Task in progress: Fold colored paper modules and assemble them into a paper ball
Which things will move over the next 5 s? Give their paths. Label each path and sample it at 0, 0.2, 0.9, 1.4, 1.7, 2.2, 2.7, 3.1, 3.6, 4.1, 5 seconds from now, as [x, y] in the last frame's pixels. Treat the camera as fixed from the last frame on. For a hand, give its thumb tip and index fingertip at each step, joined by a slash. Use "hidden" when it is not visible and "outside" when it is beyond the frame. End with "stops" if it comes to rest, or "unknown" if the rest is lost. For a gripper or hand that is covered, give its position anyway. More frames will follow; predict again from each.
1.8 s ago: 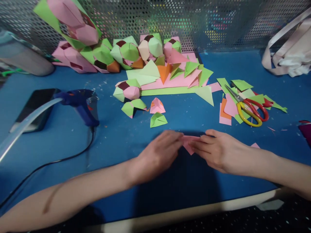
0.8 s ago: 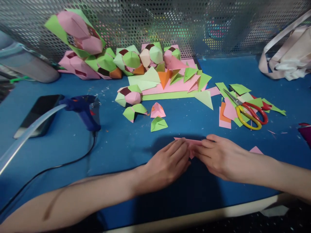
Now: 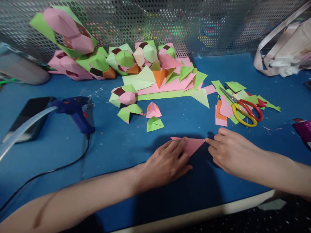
pink origami sheet with diagonal creases: [191, 145] [191, 145] [187, 144] [186, 135] [183, 129] [186, 133] [185, 136] [185, 139] [183, 141] [184, 140] [181, 133]
left hand: [189, 167]/[184, 156] [190, 167]/[186, 155] [175, 147]/[181, 136] [180, 138]/[187, 136] [181, 134]/[174, 140] [181, 134]/[177, 132] [171, 135]/[176, 130] [171, 136]/[178, 130] [166, 135]/[175, 131] [167, 139]/[179, 133] [179, 139]/[181, 127]
right hand: [215, 153]/[220, 158] [208, 149]/[211, 153] [199, 145]/[199, 148] [197, 133]/[191, 131] [192, 133]/[195, 130] [195, 131]/[192, 126] [194, 132]/[187, 127] [193, 134]/[183, 131] [190, 135]/[182, 135] [194, 133]/[191, 136] [198, 127]/[192, 128]

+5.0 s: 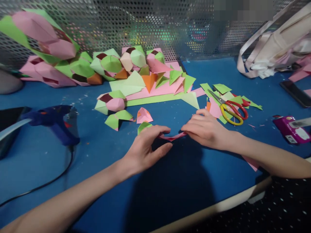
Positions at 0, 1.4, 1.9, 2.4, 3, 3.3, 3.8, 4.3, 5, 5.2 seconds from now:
pink origami sheet with diagonal creases: [173, 137] [172, 145] [172, 147] [172, 147] [172, 144] [171, 133] [171, 134] [166, 129] stops
flat pink paper square: [252, 162] [242, 148] [244, 151] [241, 149] [216, 108] [216, 99] stops
left hand: [171, 143]/[172, 131] [165, 139]/[168, 140] [162, 140]/[168, 140] [162, 141]/[169, 140] [164, 137]/[166, 140] [161, 132]/[162, 134] [163, 130]/[164, 128] [161, 127]/[161, 124] [162, 128]/[161, 128] [164, 130]/[164, 127]
right hand: [189, 129]/[183, 131] [245, 152]/[243, 152] [247, 157]/[239, 149] [244, 155]/[240, 151] [230, 117]/[228, 116] [204, 113]/[203, 109] [180, 128]/[175, 117] [174, 124]/[175, 113] [172, 129]/[171, 121] [173, 127]/[172, 119]

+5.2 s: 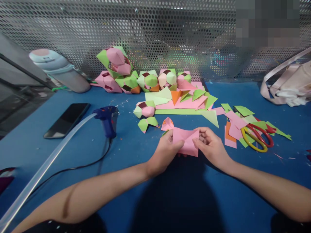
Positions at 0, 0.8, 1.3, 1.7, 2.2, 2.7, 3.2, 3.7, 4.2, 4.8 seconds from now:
pink origami sheet with diagonal creases: [186, 142] [187, 142] [190, 146] [190, 146] [189, 148] [186, 153] [187, 150] [187, 151] [187, 155] [187, 153]
left hand: [186, 141]/[185, 138] [182, 136]/[186, 137] [188, 140]/[190, 144] [190, 140]/[189, 145] [191, 140]/[192, 140] [189, 142]/[189, 142] [188, 144]/[188, 144] [187, 142]/[189, 144] [190, 144]/[188, 148] [182, 145]/[188, 146]
right hand: [194, 139]/[194, 132] [196, 135]/[196, 137] [195, 139]/[191, 139] [194, 139]/[188, 140] [191, 141]/[191, 142] [190, 145]/[188, 146] [191, 144]/[191, 146] [193, 145]/[189, 146] [190, 147]/[190, 147] [193, 149]/[187, 150]

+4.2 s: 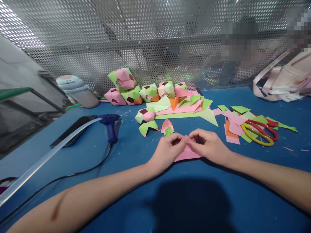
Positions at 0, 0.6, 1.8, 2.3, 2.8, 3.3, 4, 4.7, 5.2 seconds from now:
pink origami sheet with diagonal creases: [187, 151] [187, 149] [187, 150] [189, 151] [190, 153] [188, 151] [188, 153] [186, 149] [188, 144]
left hand: [189, 139]/[188, 144] [182, 142]/[188, 142] [186, 144]/[186, 140] [187, 144]/[188, 145] [186, 148]/[188, 146] [186, 144]/[191, 146] [188, 146]/[191, 147] [185, 143]/[183, 144] [183, 142]/[181, 141]
right hand: [189, 142]/[189, 142] [193, 144]/[187, 145] [190, 144]/[188, 145] [192, 143]/[190, 146] [191, 146]/[191, 149] [192, 144]/[192, 149] [191, 145]/[189, 149] [191, 143]/[189, 142] [191, 143]/[196, 144]

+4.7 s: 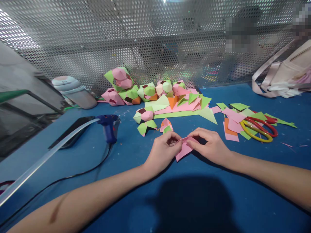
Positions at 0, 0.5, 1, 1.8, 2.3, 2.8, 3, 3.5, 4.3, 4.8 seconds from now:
right hand: [189, 142]/[188, 141] [190, 141]/[195, 142] [191, 141]/[193, 145] [192, 138]/[191, 145] [188, 142]/[188, 141] [198, 130]/[192, 133] [194, 129]/[192, 140] [187, 140]/[185, 141] stops

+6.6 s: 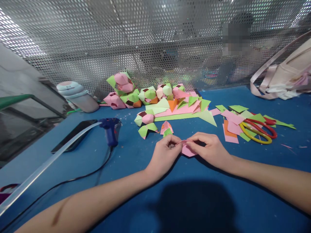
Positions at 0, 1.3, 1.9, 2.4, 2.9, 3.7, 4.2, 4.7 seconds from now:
right hand: [189, 144]/[186, 146] [192, 143]/[191, 146] [198, 132]/[191, 138] [194, 135]/[189, 148] [191, 144]/[182, 141] [187, 144]/[183, 143] [187, 142]/[186, 145] [188, 143]/[187, 146]

